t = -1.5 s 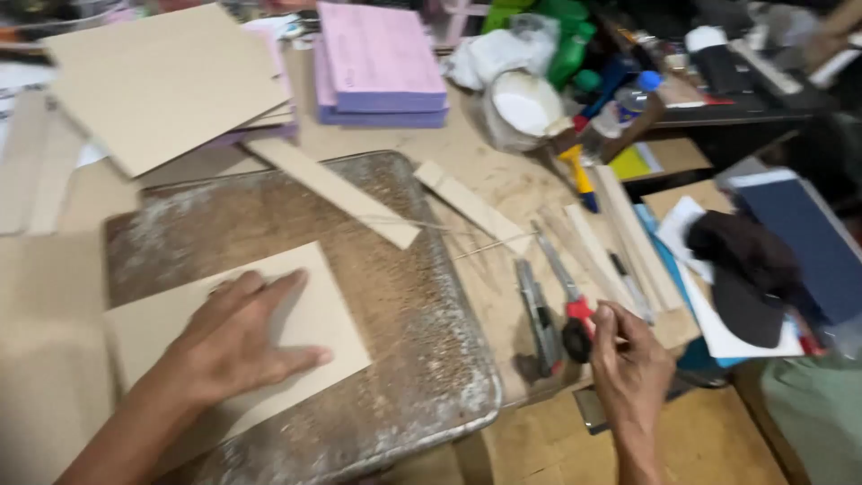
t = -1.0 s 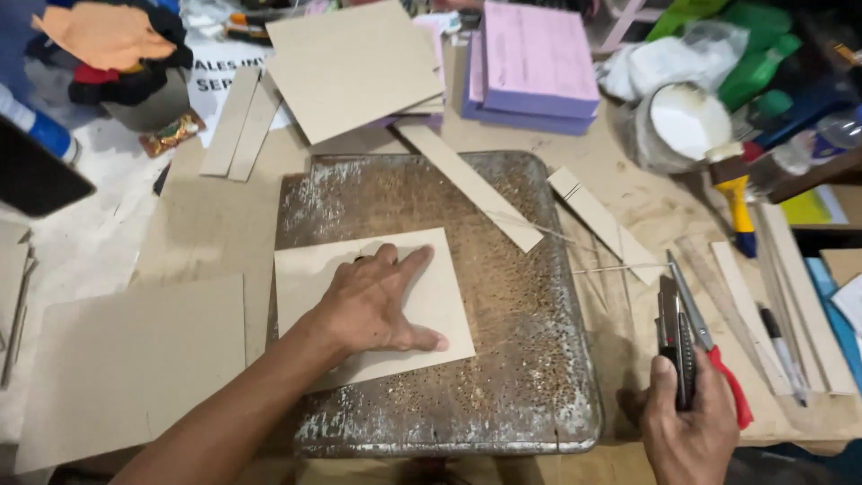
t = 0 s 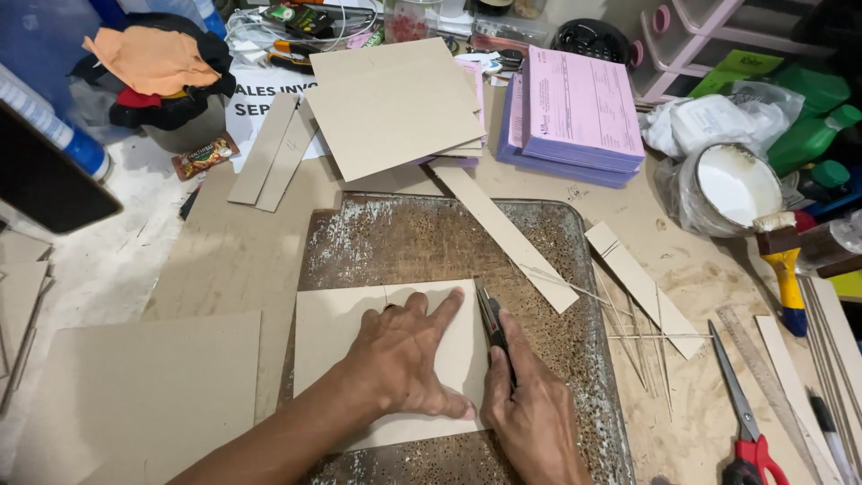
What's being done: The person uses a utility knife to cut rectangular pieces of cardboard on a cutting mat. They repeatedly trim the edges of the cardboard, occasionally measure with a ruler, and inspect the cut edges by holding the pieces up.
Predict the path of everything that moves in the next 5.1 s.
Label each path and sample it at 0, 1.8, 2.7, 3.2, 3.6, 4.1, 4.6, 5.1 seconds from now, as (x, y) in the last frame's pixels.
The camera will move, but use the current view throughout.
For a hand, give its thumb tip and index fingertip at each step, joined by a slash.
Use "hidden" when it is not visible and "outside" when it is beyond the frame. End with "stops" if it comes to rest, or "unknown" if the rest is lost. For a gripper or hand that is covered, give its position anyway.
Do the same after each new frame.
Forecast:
grey and black utility knife: (494, 327) (510, 476) (492, 324) (489, 319) (499, 382) (507, 461) (544, 412) (494, 325)
left hand: (473, 420)/(461, 291) (484, 412)/(459, 293) (480, 424)/(463, 286) (483, 428)/(463, 287) (481, 422)/(461, 289) (491, 420)/(468, 287) (493, 424)/(467, 288) (482, 426)/(464, 285)
right hand: (498, 360)/(507, 311) outside (499, 360)/(510, 312) (500, 347)/(498, 306) (500, 428)/(511, 365) outside/(507, 472) (551, 465)/(555, 411) (499, 361)/(507, 313)

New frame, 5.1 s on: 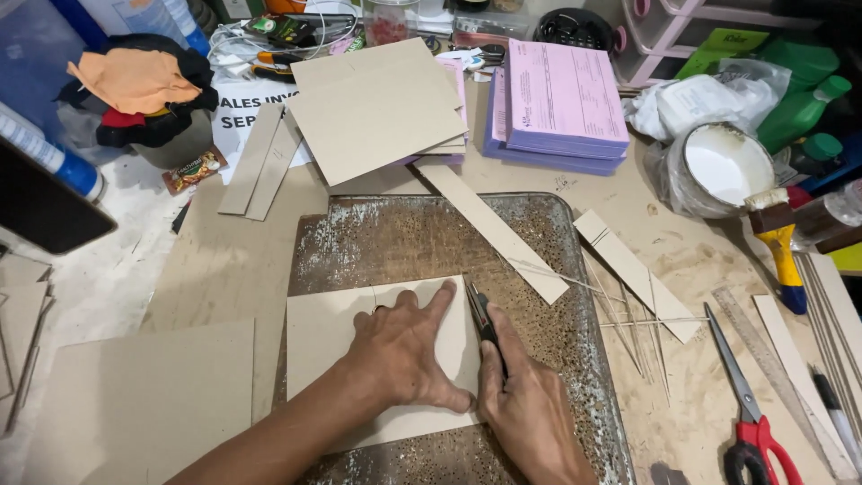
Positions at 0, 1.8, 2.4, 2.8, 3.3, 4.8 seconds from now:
grey and black utility knife: (482, 318) hidden (485, 319) (481, 323) (490, 396) (713, 455)
left hand: (472, 418)/(451, 280) (478, 414)/(455, 291) (470, 418)/(452, 284) (470, 417)/(451, 285) (469, 420)/(452, 287) (287, 384)/(288, 352)

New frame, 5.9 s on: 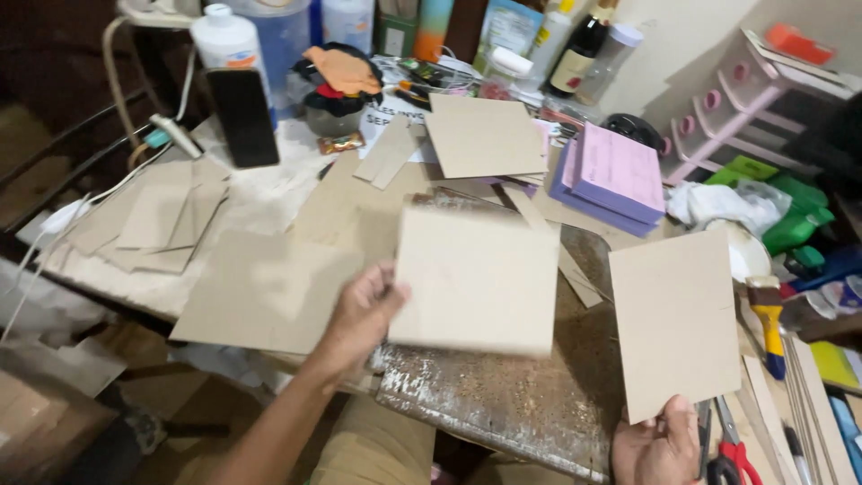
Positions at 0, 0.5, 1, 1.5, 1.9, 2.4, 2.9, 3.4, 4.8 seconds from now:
rectangular cardboard piece: (675, 323) (660, 328) (541, 304) (508, 228) (462, 294) (394, 265) (308, 229) (322, 247) (328, 238)
rectangular cardboard piece: (475, 282) (492, 147) stops
larger cardboard sheet: (267, 292) (267, 292) (267, 292) (287, 300) (260, 292) (269, 227) (301, 231) (318, 248) (324, 238)
left hand: (409, 286)/(411, 262) (409, 204)/(408, 180) (233, 313)/(188, 291) (238, 314)/(206, 279) (150, 295)/(185, 307) (219, 315)/(196, 316) (251, 254)/(228, 203) (271, 245)/(270, 222) (278, 237)/(272, 214)
right hand: (678, 398)/(677, 386) (678, 402)/(676, 384) (608, 323)/(600, 328) (572, 242)/(567, 248) (528, 310)/(516, 306) (365, 276)/(380, 265) (348, 252)/(357, 229) (342, 253)/(354, 241) (331, 253)/(348, 260)

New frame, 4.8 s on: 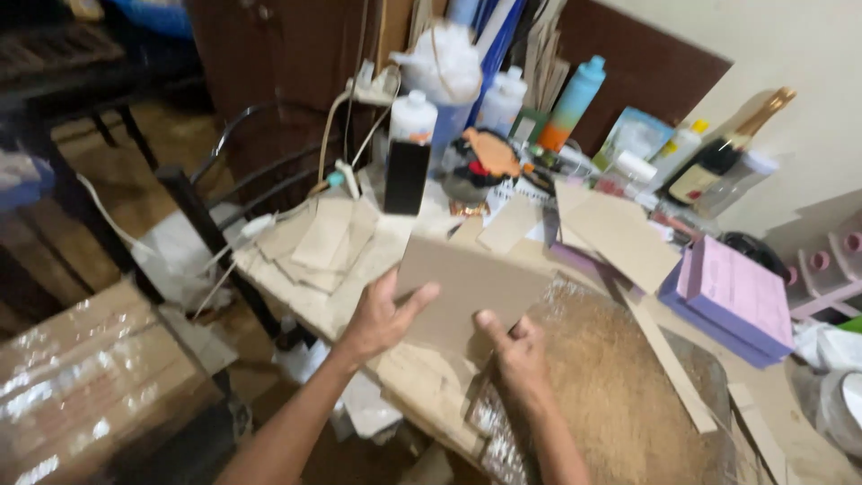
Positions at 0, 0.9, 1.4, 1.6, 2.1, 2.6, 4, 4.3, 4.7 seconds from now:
rectangular cardboard piece: (469, 296) (475, 332) (470, 329) (465, 313) (463, 315) (458, 313) (443, 275) (422, 307) (419, 321)
larger cardboard sheet: (466, 296) (476, 332) (471, 328) (465, 312) (462, 314) (456, 313) (445, 274) (423, 307) (420, 321)
left hand: (436, 288)/(426, 264) (437, 309)/(407, 266) (438, 302)/(411, 266) (429, 290)/(410, 254) (421, 292)/(409, 257) (417, 291)/(413, 255) (406, 275)/(408, 251) (380, 324)/(370, 309) (385, 345)/(362, 348)
right hand: (475, 312)/(479, 320) (494, 329)/(506, 331) (486, 322)/(494, 323) (544, 305)/(502, 310) (534, 355)/(504, 352) (530, 358)/(500, 365) (494, 301)/(491, 298) (473, 313)/(470, 314) (467, 322)/(472, 326)

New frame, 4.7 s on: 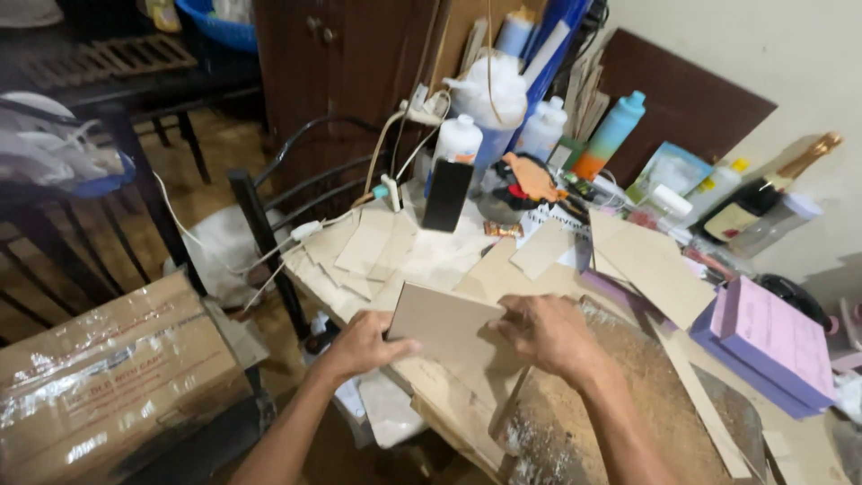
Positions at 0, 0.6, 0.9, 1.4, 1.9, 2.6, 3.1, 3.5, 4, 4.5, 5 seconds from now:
rectangular cardboard piece: (451, 330) (462, 371) (458, 373) (496, 299) (496, 304) (521, 353) (541, 368) (532, 370) (499, 314) (502, 318) (495, 321)
larger cardboard sheet: (451, 330) (462, 371) (458, 373) (496, 299) (496, 304) (521, 353) (541, 368) (532, 370) (499, 314) (502, 318) (495, 321)
left hand: (418, 350)/(395, 351) (402, 396)/(374, 399) (397, 391)/(364, 398) (458, 280)/(451, 268) (448, 300)/(437, 277) (482, 344)/(460, 283) (498, 331)/(484, 286) (492, 341)/(474, 289) (477, 307)/(459, 266) (473, 309)/(469, 284) (460, 313)/(460, 288)
right hand: (499, 334)/(503, 339) (502, 362)/(508, 338) (500, 362)/(507, 374) (512, 323)/(519, 311) (499, 338)/(503, 329) (537, 377)/(534, 356) (566, 386)/(573, 362) (555, 389)/(560, 364) (509, 339)/(522, 323) (513, 332)/(521, 333) (505, 334)/(510, 341)

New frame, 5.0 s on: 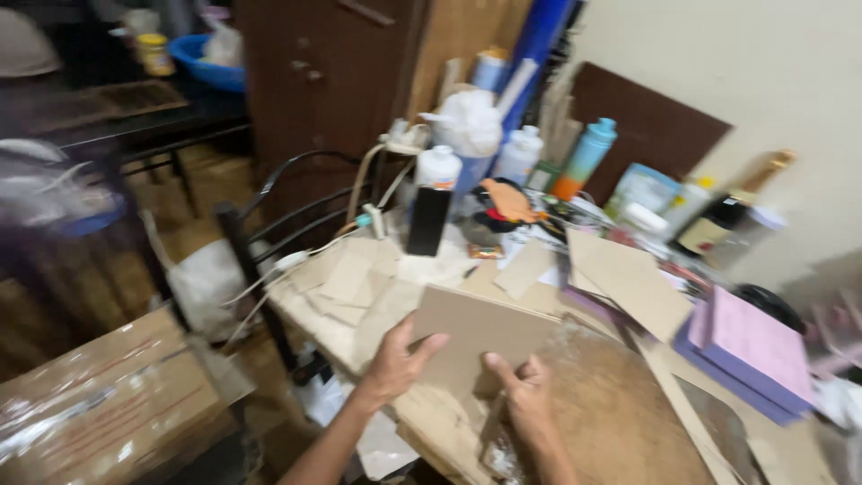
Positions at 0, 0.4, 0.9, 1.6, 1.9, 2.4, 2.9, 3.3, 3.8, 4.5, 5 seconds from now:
rectangular cardboard piece: (478, 344) (459, 370) (472, 377) (493, 389) (495, 384) (499, 378) (421, 350) (416, 356) (437, 378) (448, 386) (442, 379)
larger cardboard sheet: (478, 344) (459, 370) (472, 377) (493, 389) (495, 384) (499, 378) (421, 350) (416, 356) (437, 378) (448, 386) (442, 379)
left hand: (443, 337)/(443, 313) (428, 348)/(398, 293) (442, 358)/(413, 299) (455, 359)/(429, 313) (448, 344)/(447, 302) (438, 350)/(468, 336) (390, 375)/(372, 369) (387, 378)/(367, 371) (397, 385)/(366, 329) (411, 380)/(378, 321) (409, 376)/(375, 311)
right hand: (489, 356)/(493, 364) (484, 370)/(483, 364) (488, 374)/(502, 382) (504, 382)/(503, 377) (518, 380)/(513, 376) (526, 381)/(517, 364) (453, 355)/(456, 346) (450, 364)/(460, 360) (464, 376)/(464, 369) (502, 362)/(479, 376) (489, 374)/(474, 371)

